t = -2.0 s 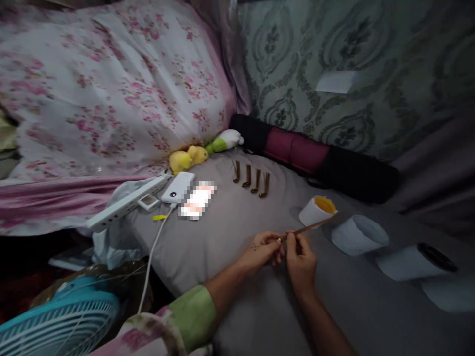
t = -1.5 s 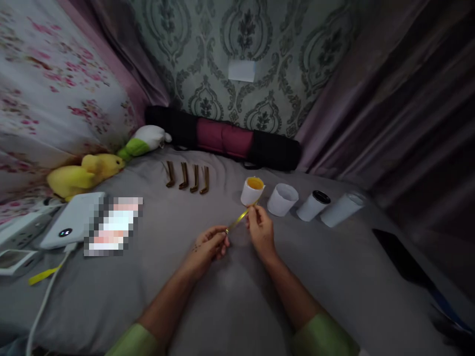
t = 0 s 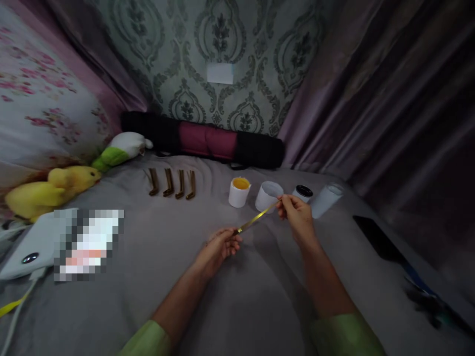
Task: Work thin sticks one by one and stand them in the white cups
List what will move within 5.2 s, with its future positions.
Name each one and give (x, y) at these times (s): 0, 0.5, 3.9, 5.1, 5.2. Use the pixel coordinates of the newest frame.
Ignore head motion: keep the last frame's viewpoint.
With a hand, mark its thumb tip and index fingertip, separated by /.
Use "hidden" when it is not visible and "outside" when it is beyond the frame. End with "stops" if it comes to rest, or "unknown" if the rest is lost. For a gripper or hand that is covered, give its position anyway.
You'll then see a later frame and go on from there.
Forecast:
thin gold stick: (257, 218) (287, 217) (347, 186) (340, 189) (340, 189)
left hand: (236, 231)/(238, 231) (228, 233)/(232, 227) stops
right hand: (285, 196)/(279, 199) (324, 195)/(315, 199) (374, 167)/(369, 170) (350, 177)/(349, 178) (349, 177)/(348, 178)

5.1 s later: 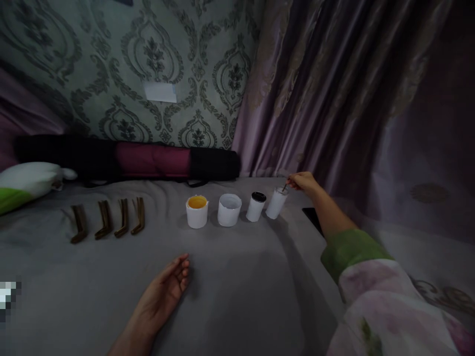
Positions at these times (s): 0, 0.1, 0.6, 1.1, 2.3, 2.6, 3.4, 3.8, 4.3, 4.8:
left hand: (183, 265)/(187, 256) (183, 265)/(187, 256) (182, 265)/(186, 256) (183, 266)/(187, 256) (182, 265)/(187, 256) (182, 265)/(186, 256) (178, 260)/(183, 256) (180, 259)/(185, 256) (183, 257)/(187, 255) (154, 241)/(155, 240)
right hand: (288, 177)/(287, 179) (288, 178)/(287, 179) (285, 182)/(285, 183) (285, 182)/(285, 183) (289, 181)/(287, 182) (294, 181)/(292, 182) (253, 220)/(250, 222) (218, 234)/(216, 239) (207, 240)/(206, 245) (210, 242)/(210, 244)

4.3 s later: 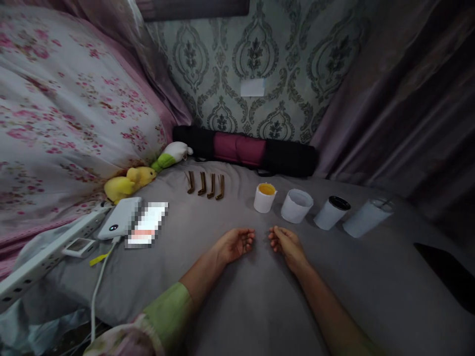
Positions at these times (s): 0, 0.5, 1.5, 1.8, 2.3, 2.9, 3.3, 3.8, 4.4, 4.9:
left hand: (251, 231)/(254, 231) (231, 210)/(232, 210) (219, 196)/(221, 195) (220, 194)/(221, 193) (221, 193)/(220, 192) (221, 195)/(223, 194) (221, 195)/(223, 195) (221, 194)/(223, 194) (225, 191)/(224, 191) (226, 193)/(226, 191)

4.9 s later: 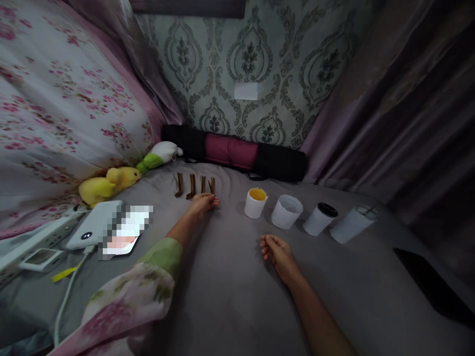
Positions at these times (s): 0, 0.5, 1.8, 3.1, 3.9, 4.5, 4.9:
thin gold stick: (212, 188) (212, 191) (233, 206) (262, 219) (273, 231) (271, 233) (268, 243)
left hand: (215, 197)/(215, 195) (217, 204)/(218, 200) (241, 230)/(241, 222) (258, 248)/(264, 245) (260, 255)/(268, 257) (262, 254)/(263, 268) (263, 257)/(263, 268)
right hand: (266, 235)/(263, 239) (265, 236)/(263, 239) (266, 239)/(263, 238) (273, 238)/(266, 234) (279, 234)/(268, 232) stops

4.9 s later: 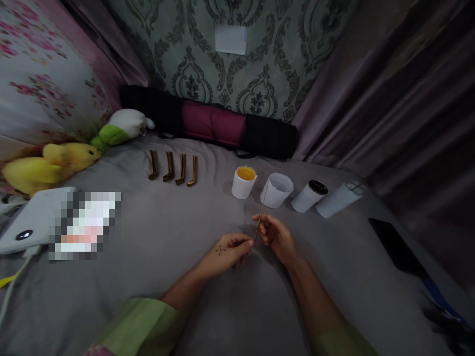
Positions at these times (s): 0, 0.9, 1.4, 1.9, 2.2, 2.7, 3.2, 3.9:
thin gold stick: (258, 225) (262, 212) (266, 213) (265, 216) (266, 217) (266, 219) (267, 224) (300, 231)
left hand: (254, 242)/(253, 252) (248, 235)/(250, 237) (241, 232)/(246, 229) (240, 233)/(245, 228) (240, 233)/(245, 229) stops
right hand: (268, 216)/(255, 219) (257, 221)/(251, 219) (260, 220)/(254, 219) (272, 213)/(260, 214) (281, 211)/(269, 211) (291, 208)/(280, 207) (304, 210)/(297, 210) (350, 223)/(339, 223)

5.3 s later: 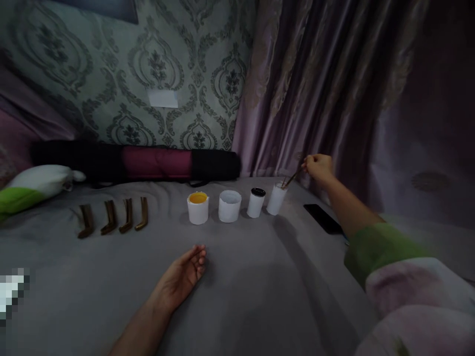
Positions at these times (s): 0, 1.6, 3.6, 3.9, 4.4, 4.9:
thin gold stick: (292, 178) (284, 185) hidden hidden hidden hidden
left hand: (200, 250)/(203, 247) (200, 250)/(204, 247) (196, 247)/(199, 248) (196, 247)/(199, 249) (197, 251)/(200, 247) (193, 242)/(195, 240)
right hand: (306, 157)/(302, 162) (287, 177)/(286, 180) (266, 205)/(267, 207) (245, 215)/(244, 219) (225, 225)/(225, 231) (226, 228)/(223, 235)

